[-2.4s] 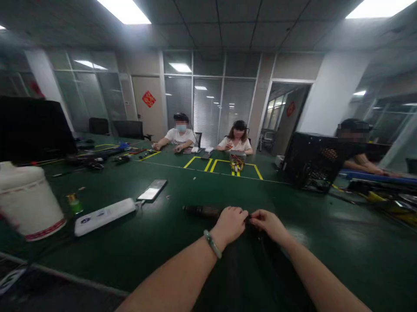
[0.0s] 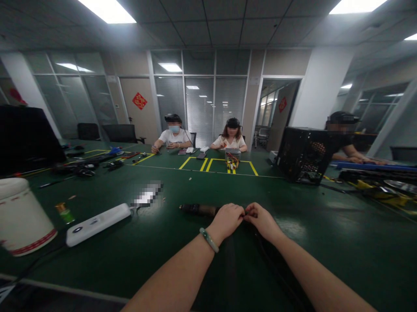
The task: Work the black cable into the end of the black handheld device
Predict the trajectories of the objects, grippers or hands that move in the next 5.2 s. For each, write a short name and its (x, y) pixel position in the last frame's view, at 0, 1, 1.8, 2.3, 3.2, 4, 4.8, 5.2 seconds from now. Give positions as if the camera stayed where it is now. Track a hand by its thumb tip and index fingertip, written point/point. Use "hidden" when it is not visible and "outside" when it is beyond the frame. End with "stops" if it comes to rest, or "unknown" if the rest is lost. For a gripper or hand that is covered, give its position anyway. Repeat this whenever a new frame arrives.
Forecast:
right hand: (246, 218)/(247, 212) (246, 219)/(247, 222) stops

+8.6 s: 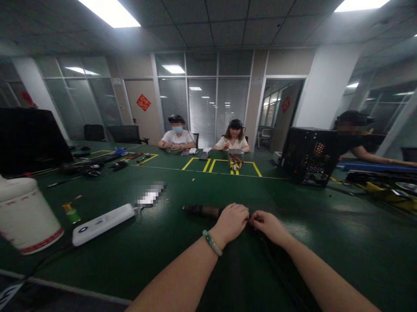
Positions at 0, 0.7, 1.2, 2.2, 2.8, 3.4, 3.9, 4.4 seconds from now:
black cable: (273, 262) (273, 262) (272, 262) (272, 260) (282, 277) (292, 290) (291, 291) (283, 277)

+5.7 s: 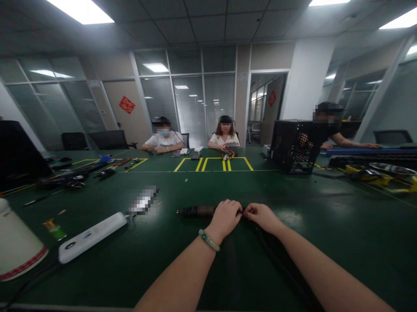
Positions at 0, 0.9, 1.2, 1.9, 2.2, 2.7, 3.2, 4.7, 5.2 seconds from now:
black cable: (274, 257) (269, 250) stops

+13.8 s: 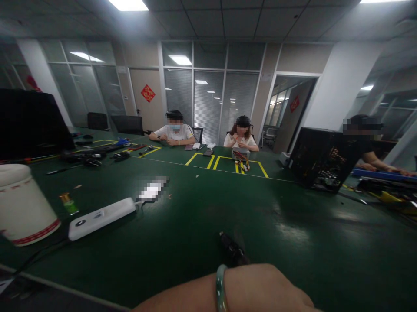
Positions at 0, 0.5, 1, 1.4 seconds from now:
black handheld electric screwdriver: hidden (241, 257) (245, 245) (218, 214)
black cable: hidden hidden (351, 296) (304, 268)

